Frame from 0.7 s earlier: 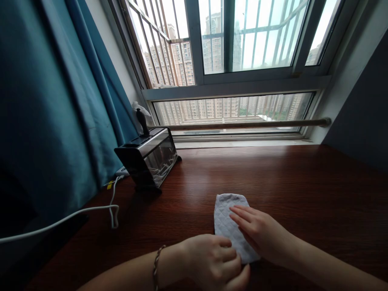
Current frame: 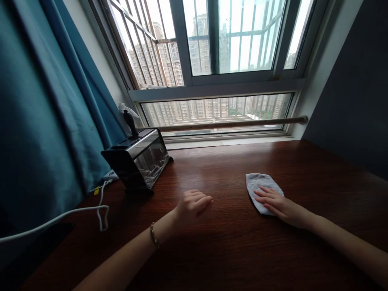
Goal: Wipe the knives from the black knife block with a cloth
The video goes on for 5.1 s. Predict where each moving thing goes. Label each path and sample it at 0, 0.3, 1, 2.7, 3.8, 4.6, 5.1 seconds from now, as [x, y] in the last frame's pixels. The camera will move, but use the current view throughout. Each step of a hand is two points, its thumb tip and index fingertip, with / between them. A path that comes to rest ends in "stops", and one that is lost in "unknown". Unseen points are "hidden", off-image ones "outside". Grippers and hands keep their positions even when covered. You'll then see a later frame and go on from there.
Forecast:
grey and black cloth: [264, 190] [278, 201] [281, 202] [281, 202] [274, 181] stops
black knife block: [138, 161] [138, 161] [139, 162] [237, 151] [238, 148] stops
black-handled honing steel: [132, 127] [132, 127] [132, 128] [235, 114] [232, 111] [231, 94] [224, 61]
cleaver with white-wrapped handle: [126, 112] [126, 112] [124, 113] [231, 108] stops
left hand: [210, 204]/[213, 204] [150, 152]/[147, 144] [97, 162]/[114, 165] [223, 150]/[228, 150] [239, 112]/[232, 109] [242, 60]/[237, 70] [203, 28]/[209, 46]
right hand: [266, 206]/[255, 200] [267, 197]/[258, 190] [143, 178]/[153, 160] [255, 171]/[253, 157] [259, 184]/[257, 178] stops

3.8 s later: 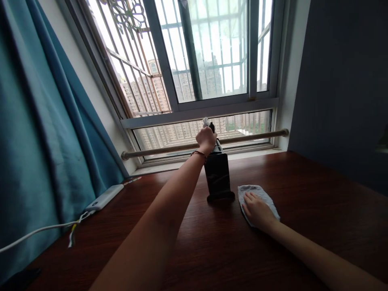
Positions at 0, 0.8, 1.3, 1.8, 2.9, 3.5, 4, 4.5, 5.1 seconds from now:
grey and black cloth: [258, 200] [258, 201] [257, 201] hidden [203, 191] [215, 184] [273, 152] [215, 181] [217, 183]
black-handled honing steel: [213, 132] [209, 118] [198, 94] [194, 189] [196, 181] [230, 187] [215, 182] [224, 168] [233, 167]
left hand: [217, 133]/[211, 131] [210, 92]/[208, 100] [170, 76]/[176, 88] [171, 163]/[172, 173] [195, 181]/[195, 186] [210, 211]/[207, 214] [191, 204]/[187, 207] [216, 198]/[210, 203] [206, 198]/[207, 201]

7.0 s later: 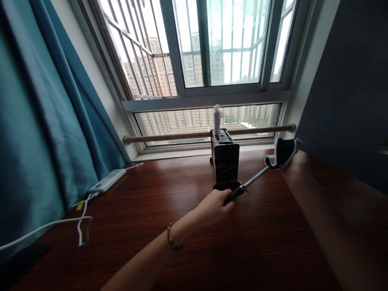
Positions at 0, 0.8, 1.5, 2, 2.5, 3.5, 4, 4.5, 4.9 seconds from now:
grey and black cloth: hidden [279, 157] [273, 153] [250, 154] [229, 174] [254, 160] [267, 154] [271, 151] [272, 147]
black-handled honing steel: [253, 179] [238, 167] [235, 168] [232, 143] [244, 161] [239, 170] [240, 174] [241, 167] [242, 171]
left hand: [237, 204]/[234, 206] [214, 182]/[206, 184] [210, 183]/[200, 190] [214, 171]/[208, 184] [221, 182]/[214, 183] [222, 185]/[214, 188] [226, 188]/[219, 201] [218, 182]/[211, 186] [223, 186]/[218, 198]

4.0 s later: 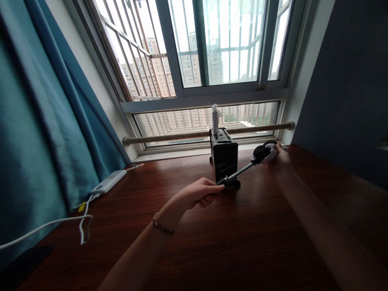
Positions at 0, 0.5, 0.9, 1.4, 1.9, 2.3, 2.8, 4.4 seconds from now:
grey and black cloth: [265, 152] [269, 149] [270, 145] [234, 168] [217, 186] [221, 189] [217, 191] hidden
black-handled honing steel: [239, 172] [239, 166] [240, 170] [221, 153] [221, 151] [221, 147] hidden [221, 154]
left hand: [224, 187]/[218, 199] [217, 181]/[210, 185] [222, 184]/[217, 197] [211, 172]/[210, 184] [216, 172]/[211, 185] [214, 173]/[210, 182] unknown
right hand: [277, 144]/[272, 142] [281, 144]/[279, 140] [285, 142]/[280, 137] [245, 154]/[241, 155] [221, 172]/[217, 177] [222, 174]/[221, 177] [220, 176]/[216, 182] unknown

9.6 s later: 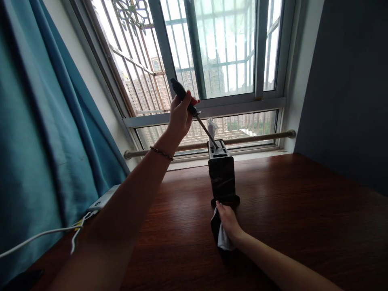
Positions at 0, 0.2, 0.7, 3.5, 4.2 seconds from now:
grey and black cloth: [221, 230] [221, 230] [221, 230] [241, 219] [273, 226]
black-handled honing steel: [196, 116] [205, 111] [220, 128] [217, 136] [217, 136]
cleaver with white-wrapped handle: [211, 129] [211, 129] [211, 129] [222, 194] [252, 230]
left hand: [191, 92]/[192, 97] [206, 86]/[207, 92] [227, 126]/[219, 124] [196, 198]/[191, 194] [207, 279]/[243, 254]
right hand: [217, 201]/[216, 213] [217, 201]/[216, 213] [216, 200]/[216, 213] [258, 209]/[255, 201] [276, 204]/[267, 199]

